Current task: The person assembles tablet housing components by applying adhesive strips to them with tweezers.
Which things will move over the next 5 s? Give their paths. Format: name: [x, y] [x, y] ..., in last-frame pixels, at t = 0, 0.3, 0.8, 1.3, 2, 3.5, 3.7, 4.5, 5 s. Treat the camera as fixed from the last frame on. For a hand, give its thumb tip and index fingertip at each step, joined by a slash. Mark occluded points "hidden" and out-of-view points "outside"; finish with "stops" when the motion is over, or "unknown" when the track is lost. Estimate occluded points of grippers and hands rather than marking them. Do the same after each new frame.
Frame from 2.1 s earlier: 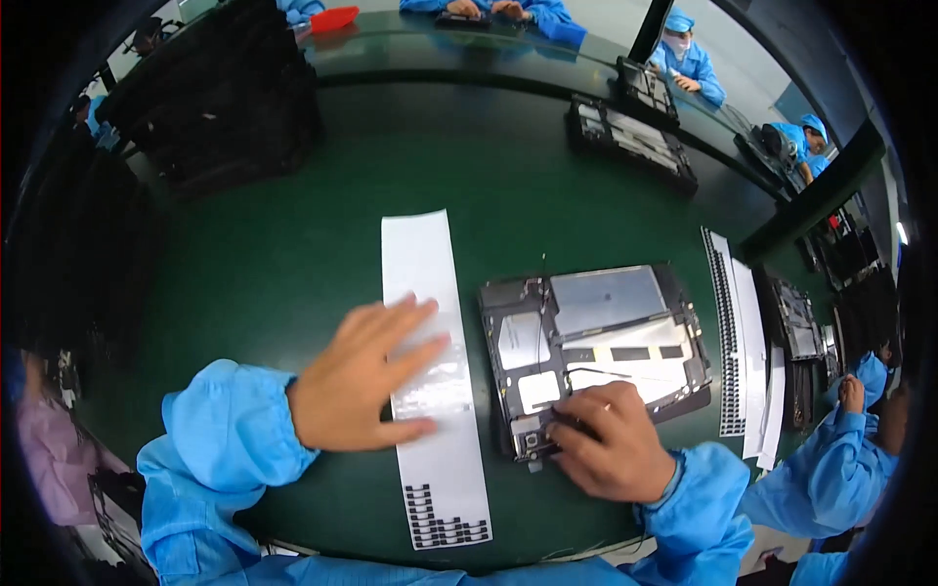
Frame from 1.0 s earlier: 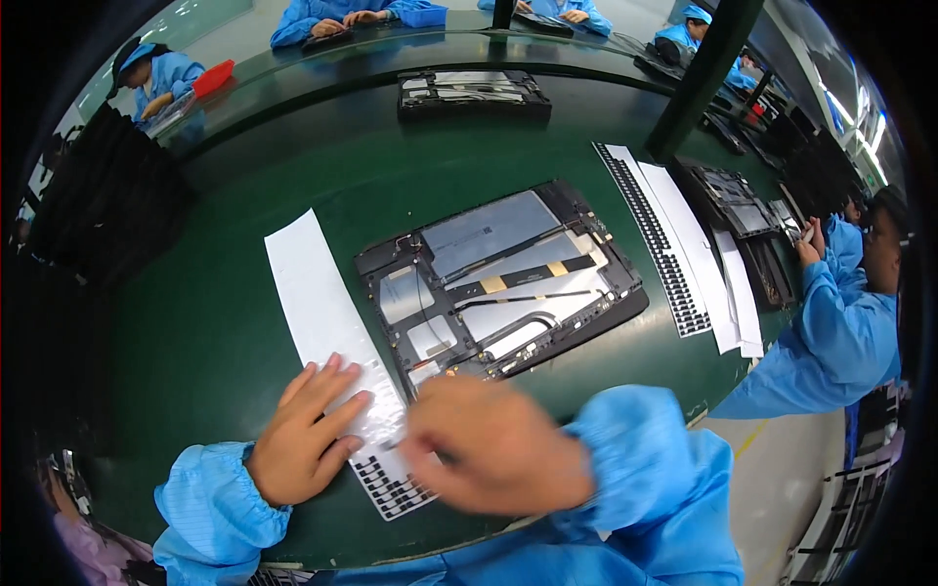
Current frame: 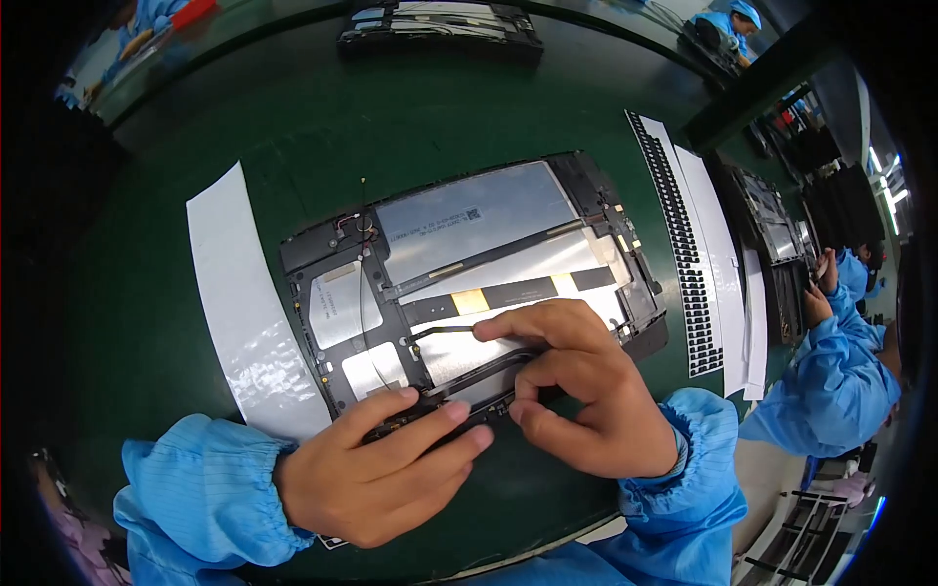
open tablet housing: [472, 290] [474, 290] [467, 293] [482, 296] [482, 296] [497, 266] [498, 263] [499, 289] [479, 274]
white backing sheet with a few black adhesive strips: [249, 334] [249, 334] [249, 334] [277, 369] [269, 361] [286, 405] stops
left hand: [432, 472]/[456, 460] [443, 463]/[460, 451] [443, 463]/[469, 452] [339, 498]/[351, 470] [319, 490]/[334, 463] [522, 433]/[578, 390] [522, 431]/[577, 388] [366, 465]/[307, 334] [369, 478]/[246, 351]
right hand: [524, 413]/[537, 405] [542, 419]/[544, 402] [541, 413]/[533, 402] [381, 516]/[381, 514] [508, 471]/[518, 465] [628, 364]/[637, 346] [621, 359]/[630, 345] [649, 273]/[648, 257] [670, 252]/[672, 214]

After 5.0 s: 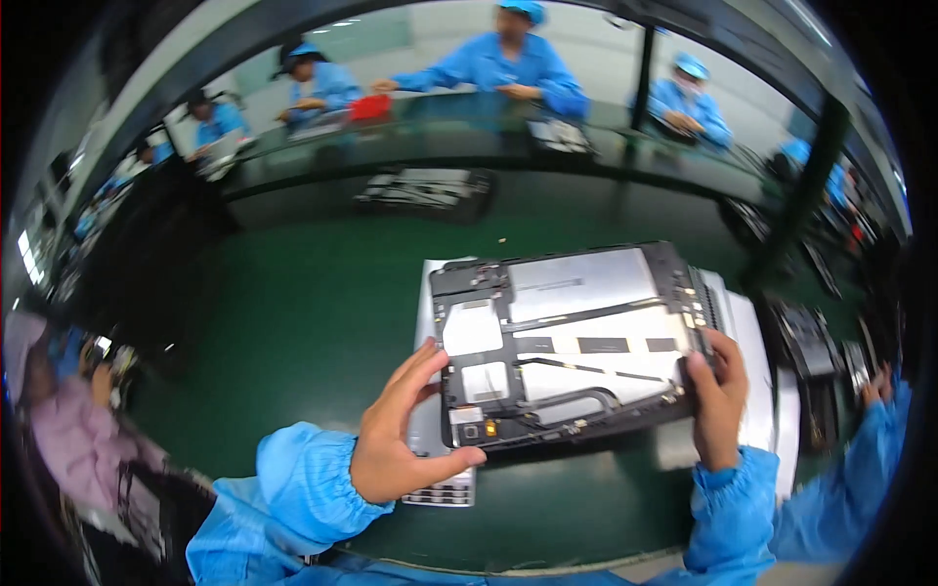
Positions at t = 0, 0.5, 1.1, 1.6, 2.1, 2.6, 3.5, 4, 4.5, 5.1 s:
open tablet housing: [569, 349] [312, 317] [254, 297] stops
open tablet housing: [425, 190] [425, 190] [425, 190] [402, 201] [438, 211] [573, 207] [572, 393] [572, 393] [582, 377] [574, 385]
white backing sheet with a few black adhesive strips: [431, 425] [431, 425] [431, 425] [431, 425] [431, 425] [476, 396] [445, 381] stops
left hand: [473, 460]/[441, 355] [284, 383]/[255, 356] [371, 329]/[357, 288] [356, 235]/[344, 210] [375, 205]/[354, 199] [436, 365]/[457, 319] [426, 452]/[451, 428] [435, 403]/[457, 376] [496, 344]/[516, 285] [512, 469]/[536, 453]
right hand: [690, 355]/[697, 332] [384, 245]/[404, 229] [440, 243]/[441, 225] [433, 236]/[424, 212] [475, 202]/[504, 210] [687, 239]/[671, 221] [445, 493]/[449, 485] [453, 542]/[462, 536] [540, 493]/[540, 490] [592, 451]/[596, 443]

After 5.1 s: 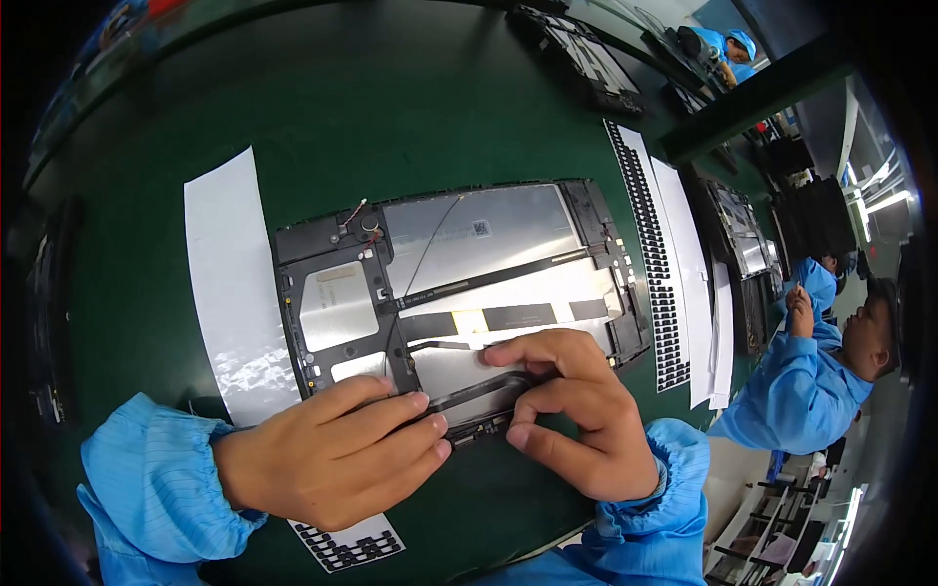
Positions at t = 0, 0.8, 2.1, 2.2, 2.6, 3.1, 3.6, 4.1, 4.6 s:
open tablet housing: [462, 308] [466, 307] [477, 326] [477, 326] [487, 284] [494, 285] [492, 280] [485, 279] [473, 292]
white backing sheet with a few black adhesive strips: [246, 352] [246, 352] [266, 373] [264, 384] [239, 301] stops
left hand: [407, 470]/[434, 446] [429, 475]/[455, 456] [289, 480]/[302, 460] [293, 490]/[308, 468] [504, 463]/[536, 430] [520, 457]/[547, 427] [529, 434]/[553, 419] [508, 450]/[563, 427] [357, 443]/[309, 346]
right hand: [518, 435]/[524, 427] [525, 446]/[530, 427] [363, 538]/[361, 536] [495, 486]/[501, 483] [609, 381]/[612, 378] [612, 384]/[616, 377] [611, 393]/[615, 378] [601, 373]/[609, 364] [596, 284]/[603, 264]

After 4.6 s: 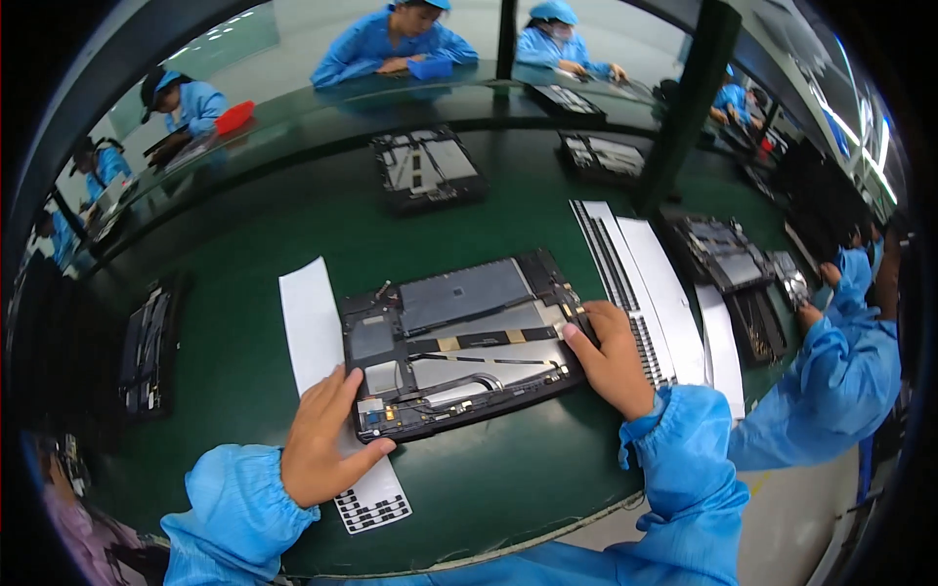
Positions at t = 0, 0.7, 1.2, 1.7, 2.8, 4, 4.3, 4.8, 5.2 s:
open tablet housing: [463, 346] [143, 340] [156, 362] [151, 354] stops
open tablet housing: [425, 166] [425, 166] [425, 166] [425, 166] [495, 323] [414, 377] [427, 373] [443, 371] [431, 374]
white backing sheet with a few black adhesive strips: [319, 374] [319, 374] [319, 374] [319, 374] [312, 408] [287, 385] stops
left hand: [383, 454]/[352, 377] [182, 425]/[146, 416] [149, 415]/[134, 420] [303, 240]/[285, 225] [317, 376]/[312, 324] [317, 472]/[320, 446] [379, 490]/[391, 471] [370, 370]/[388, 350] [373, 468]/[389, 455]
right hand: [563, 330]/[575, 317] [171, 237]/[178, 232] [170, 281]/[194, 276] [423, 186]/[442, 195] [583, 245]/[576, 237] [433, 473]/[433, 467] [453, 469]/[453, 462] [461, 450]/[463, 441] [456, 461]/[455, 453]

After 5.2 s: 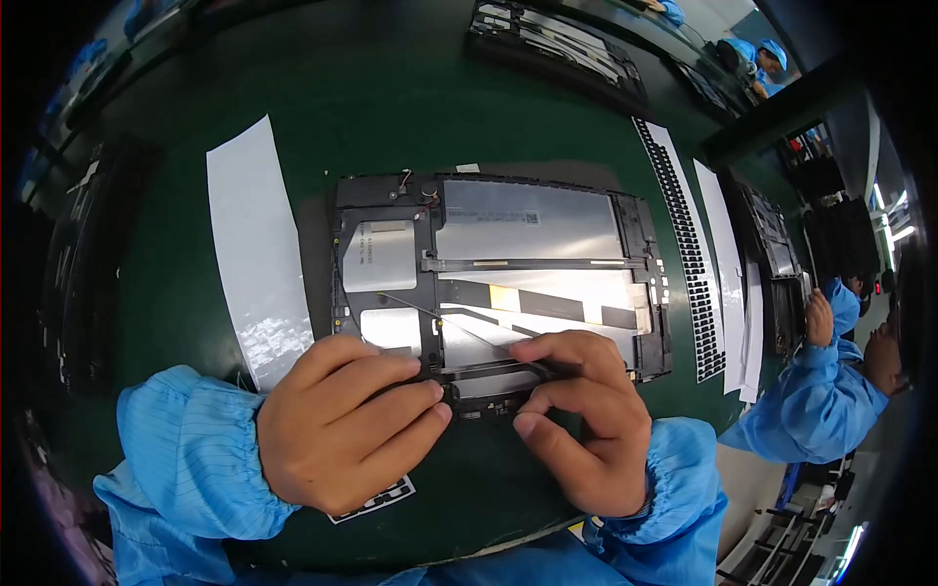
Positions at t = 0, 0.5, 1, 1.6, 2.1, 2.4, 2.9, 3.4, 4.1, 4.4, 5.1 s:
open tablet housing: [498, 290] [499, 288] [495, 290] [511, 286] [511, 286] [498, 276] [503, 272] [513, 271] [522, 266] [524, 265] [552, 277]
white backing sheet with a few black adhesive strips: [268, 300] [268, 300] [268, 300] [283, 332] [281, 319] [262, 269] stops
left hand: [400, 422]/[436, 413] [439, 436]/[478, 425] [440, 437]/[475, 423] [339, 459]/[368, 425] [336, 452]/[349, 410] [473, 460]/[534, 434] [515, 415]/[563, 394] [540, 430]/[575, 415] [528, 432]/[552, 425] [522, 416]/[564, 410] [480, 423]/[532, 385]
right hand: [528, 423]/[531, 414] [533, 431]/[539, 417] [527, 423]/[527, 407] [423, 481]/[419, 473] [447, 509]/[457, 501] [653, 387]/[658, 384] [617, 399]/[622, 396] [618, 406]/[622, 397] [618, 394]/[628, 392] [609, 378]/[620, 376] [633, 357]/[655, 330]

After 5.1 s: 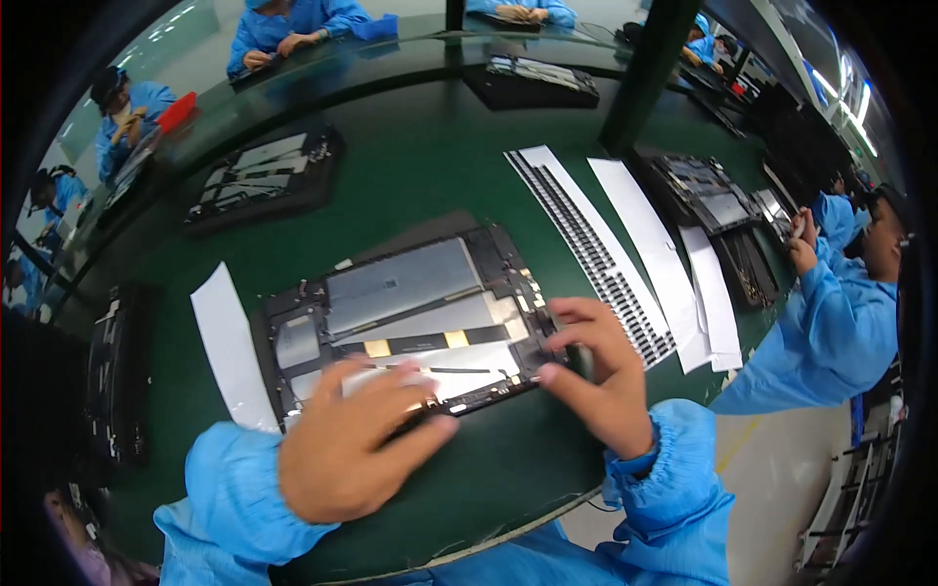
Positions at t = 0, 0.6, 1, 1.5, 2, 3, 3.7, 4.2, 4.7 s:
open tablet housing: [410, 330] [358, 316] [76, 371] [109, 379] [118, 351] stops
open tablet housing: [264, 173] [264, 173] [264, 173] [264, 173] [278, 174] [328, 57] [497, 326] [443, 338] [443, 338]
white backing sheet with a few black adhesive strips: [239, 374] [239, 374] [239, 374] [239, 374] [239, 374] [239, 374] [269, 369] [251, 360] [251, 365]
left hand: [389, 454]/[408, 416] [344, 437]/[285, 366] [134, 452]/[94, 438] [116, 445]/[100, 455] [150, 425]/[78, 429] [310, 304]/[305, 239] [309, 435]/[303, 371] [345, 490]/[351, 452] [338, 486]/[343, 448]
right hand: [539, 372]/[549, 341] [524, 227]/[520, 244] [96, 206]/[112, 210] [120, 272]/[140, 271] [276, 210]/[257, 189] [444, 6]/outside [607, 284]/[604, 269] [370, 481]/[368, 468] [347, 476]/[349, 450]

